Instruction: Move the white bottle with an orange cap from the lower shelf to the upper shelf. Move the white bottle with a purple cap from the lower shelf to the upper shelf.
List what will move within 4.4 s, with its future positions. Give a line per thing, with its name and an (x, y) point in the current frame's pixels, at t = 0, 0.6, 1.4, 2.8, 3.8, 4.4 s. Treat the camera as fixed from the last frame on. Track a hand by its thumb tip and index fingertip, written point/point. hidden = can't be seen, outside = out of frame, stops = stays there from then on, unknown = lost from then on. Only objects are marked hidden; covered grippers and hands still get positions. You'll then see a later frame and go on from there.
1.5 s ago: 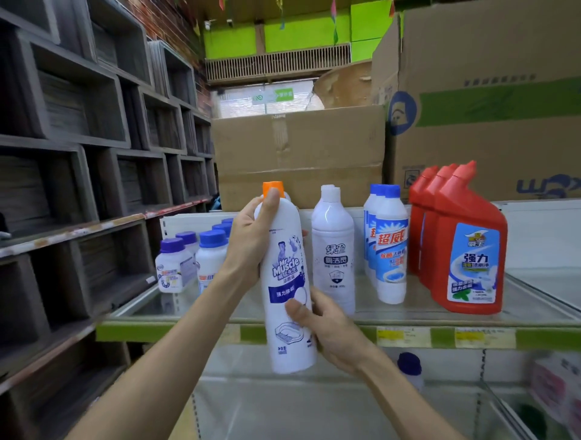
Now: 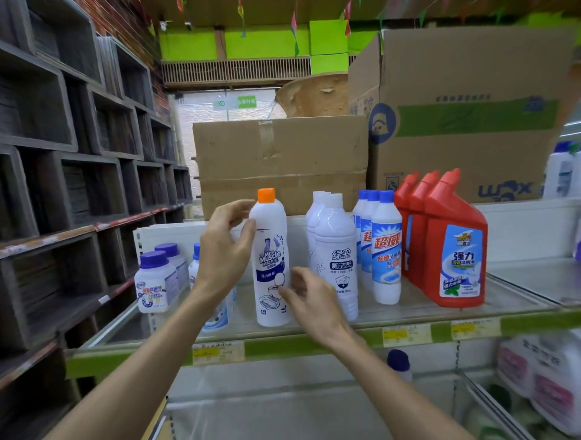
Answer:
small white bottle with purple cap: (399, 373) (399, 373) (399, 373) (451, 391) (315, 314) (159, 317)
left hand: (252, 220)/(252, 202) (323, 311)/(332, 311) (394, 385)/(404, 386) (480, 424)/(464, 404) (323, 343)/(328, 334) (123, 351)/(179, 338)
right hand: (279, 287)/(285, 272) (386, 330)/(403, 348) (427, 385)/(434, 397) (455, 347)/(437, 338) (309, 256)/(292, 256) (137, 260)/(148, 261)

